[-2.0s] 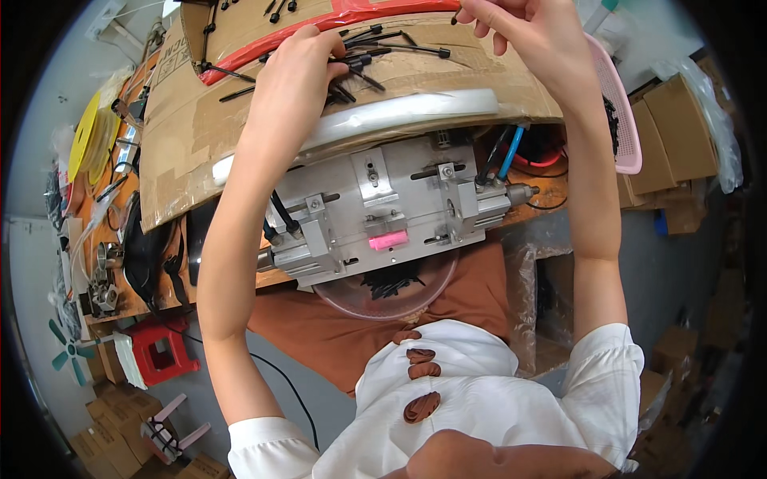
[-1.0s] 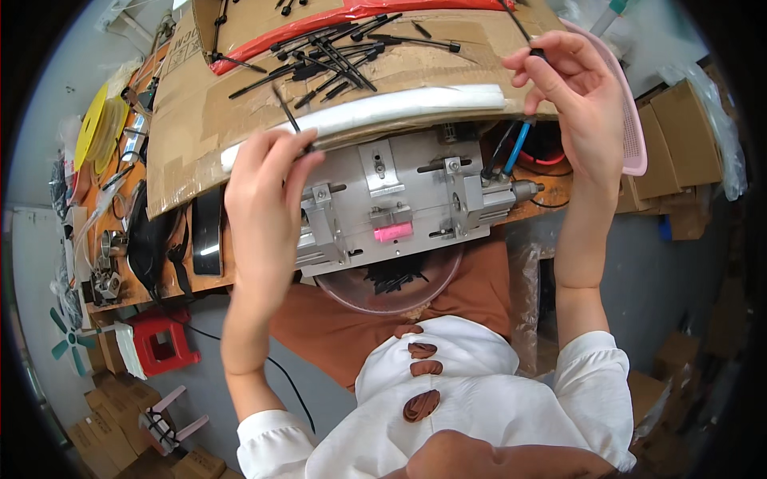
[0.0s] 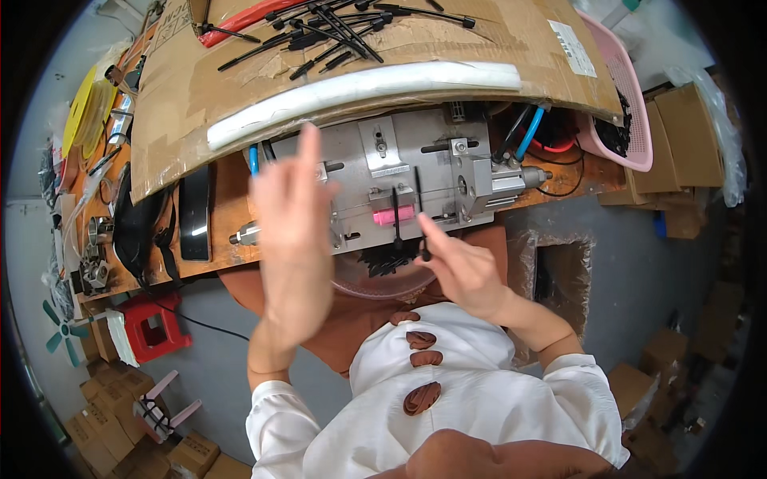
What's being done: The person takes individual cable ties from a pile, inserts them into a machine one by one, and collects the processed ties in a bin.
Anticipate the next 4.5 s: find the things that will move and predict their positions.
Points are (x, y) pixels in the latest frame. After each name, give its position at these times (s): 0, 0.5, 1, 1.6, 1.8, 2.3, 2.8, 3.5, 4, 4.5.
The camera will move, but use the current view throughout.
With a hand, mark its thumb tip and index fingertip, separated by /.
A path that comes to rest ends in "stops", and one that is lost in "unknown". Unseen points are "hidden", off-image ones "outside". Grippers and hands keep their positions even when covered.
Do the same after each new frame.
black cable tie: (421, 211) (395, 204) hidden hidden hidden hidden hidden hidden hidden hidden
black cable tie: (253, 54) (253, 54) (260, 78) (366, 202) (390, 202) (398, 218) hidden hidden hidden hidden
black cable tie: hidden hidden (344, 41) (474, 18) (571, 26) (417, 211) (393, 203) (392, 214) hidden hidden
black cable tie: hidden hidden hidden (338, 38) (338, 38) (338, 38) (319, 32) (290, 148) (393, 199) (396, 243)
black cable tie: hidden hidden hidden hidden hidden hidden hidden (338, 19) (370, 113) (401, 214)
left hand: (326, 201)/(323, 133) (243, 90)/(243, 49) (254, 84)/(254, 72) (373, 265)/(374, 221) (397, 260)/(394, 213) (318, 123)/(343, 83) (281, 38)/(308, 21) (308, 214)/(293, 157) (406, 255)/(398, 210) (380, 265)/(360, 214)
right hand: (426, 258)/(423, 214) (409, 259)/(395, 209) (321, 21)/(336, 7) outside (598, 38)/(564, 18) (422, 264)/(421, 218) (408, 261)/(396, 210) (349, 17)/(346, 6) outside (413, 262)/(407, 223)

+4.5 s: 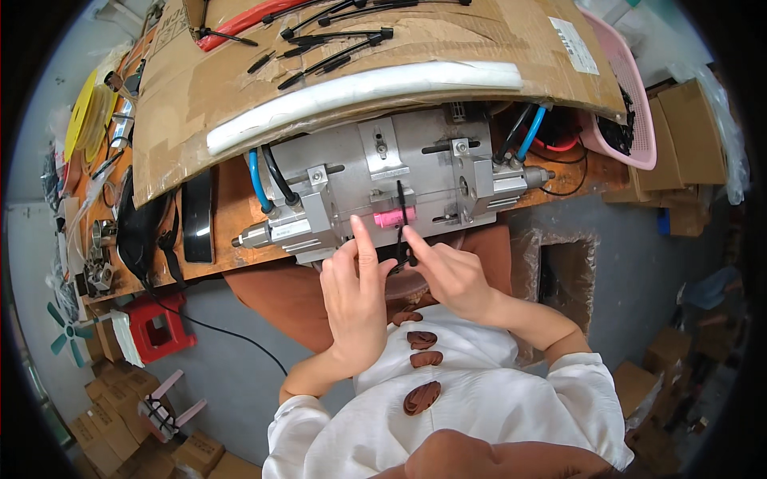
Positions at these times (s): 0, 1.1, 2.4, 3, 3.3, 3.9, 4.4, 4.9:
short black cable tie scraps: (260, 62) (264, 63) (261, 80) (281, 70) (259, 84) (404, 56) (645, 94) hidden
left hand: (383, 266)/(363, 216) (251, 77)/(251, 54) (257, 90)/(261, 71) (277, 77)/(273, 65) (258, 93)/(255, 81) (376, 89)/(384, 57) (430, 96)/(485, 36) (212, 75)/(224, 44)
right hand: (416, 263)/(410, 224) (370, 64)/(366, 52) outside (328, 31)/(326, 19) (328, 23)/(322, 13) (405, 41)/(384, 43) (657, 88)/(648, 72) outside

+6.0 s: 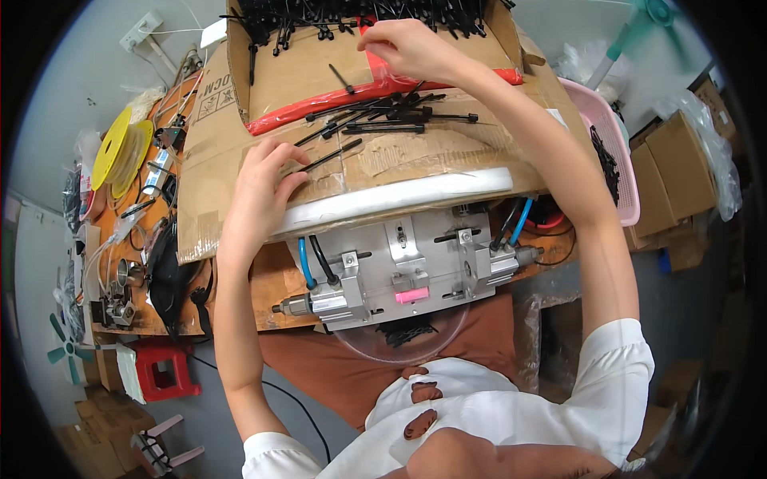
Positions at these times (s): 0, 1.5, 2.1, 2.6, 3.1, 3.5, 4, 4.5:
black cable tie: (326, 158) (364, 152) hidden hidden hidden hidden hidden hidden
black cable tie: hidden hidden hidden (355, 196) (276, 191) (291, 183) (406, 279) (407, 281)
black cable tie: hidden hidden hidden hidden (461, 116) (468, 116) (494, 140) (535, 187)
broken black cable tie piece: hidden hidden hidden (386, 127) (562, 141) hidden hidden hidden
left hand: (301, 175)/(301, 158) (331, 159)/(343, 146) (381, 137)/(389, 130) (362, 208)/(347, 190) (288, 229)/(282, 209) (300, 239)/(299, 221) (410, 333)/(412, 292) (409, 335)/(413, 292)
right hand: (363, 55)/(363, 54) (415, 104)/(408, 100) (465, 129)/(461, 122) (409, 107)/(406, 101) (580, 149)/(578, 137) (483, 106)/(478, 94) (540, 93)/(523, 83) (574, 205)/(563, 179)

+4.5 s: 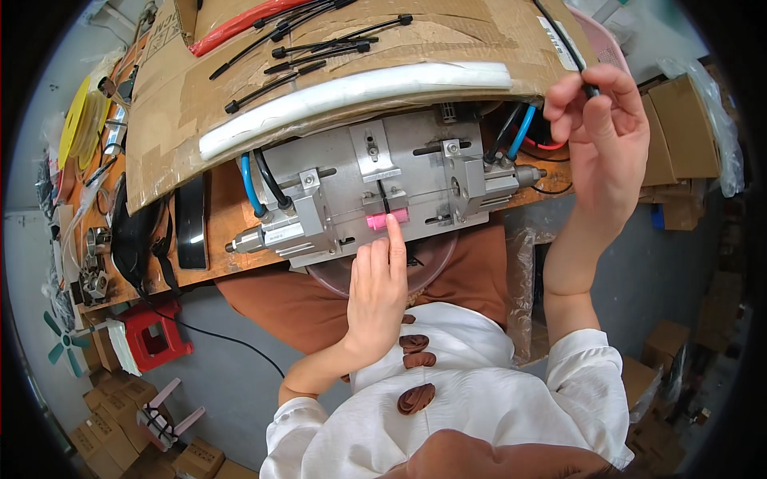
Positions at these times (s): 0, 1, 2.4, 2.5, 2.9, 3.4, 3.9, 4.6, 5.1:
black cable tie: (563, 42) (405, 177) (391, 209) (388, 215) hidden hidden hidden hidden hidden
black cable tie: (274, 86) (274, 86) (273, 122) (275, 142) (384, 207) (393, 241) hidden hidden hidden
black cable tie: (374, 29) (374, 29) (374, 29) (374, 29) (388, 124) (399, 214) (389, 224) hidden hidden
black cable tie: (319, 57) (319, 57) (319, 57) (319, 57) (319, 57) (342, 47) (353, 152) (389, 218) hidden
black cable tie: (246, 51) (246, 51) (246, 51) (246, 51) (246, 51) (246, 51) (246, 51) (246, 51) (242, 99)
black cable tie: hidden hidden hidden hidden hidden hidden hidden (317, 8) (313, 28)
left hand: (389, 269)/(391, 216) (417, 311)/(428, 267) (263, 205)/(271, 143) (285, 224)/(287, 165) (389, 267)/(392, 218) (363, 86)/(344, 46) (364, 226)/(372, 190) (352, 215)/(355, 159) (236, 101)/(240, 86)
right hand: (602, 107)/(584, 76) (416, 240)/(428, 215) (407, 250)/(395, 211) (412, 224)/(397, 184) outside (413, 264)/(406, 228) (417, 265)/(420, 210) (442, 152)/(441, 107) (328, 6)/(326, 9)

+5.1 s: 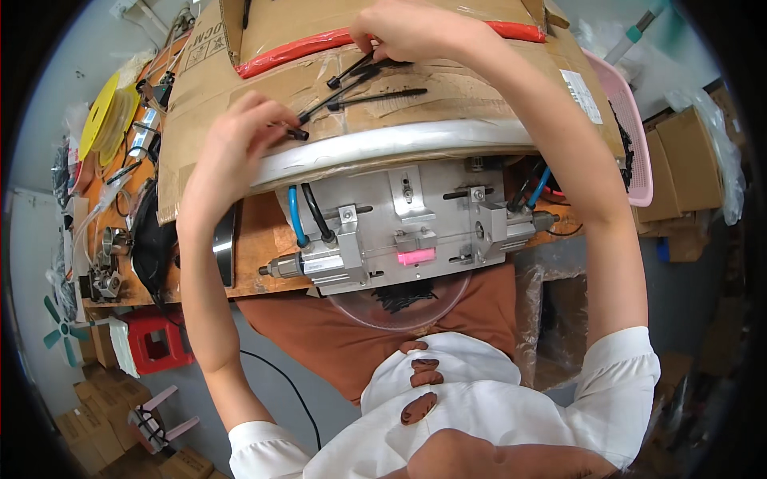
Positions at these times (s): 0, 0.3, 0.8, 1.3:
black cable tie: (291, 131) (302, 135) (412, 247) (414, 242)
black cable tie: (356, 65) (332, 64) (528, 75) (519, 179)
left hand: (281, 130)/(286, 115) (321, 150)/(305, 131) (409, 302)/(412, 265) (411, 293)/(414, 252)
right hand: (371, 45)/(368, 47) (340, 45)/(336, 42) (569, 89)/(540, 69) (491, 248)/(502, 217)

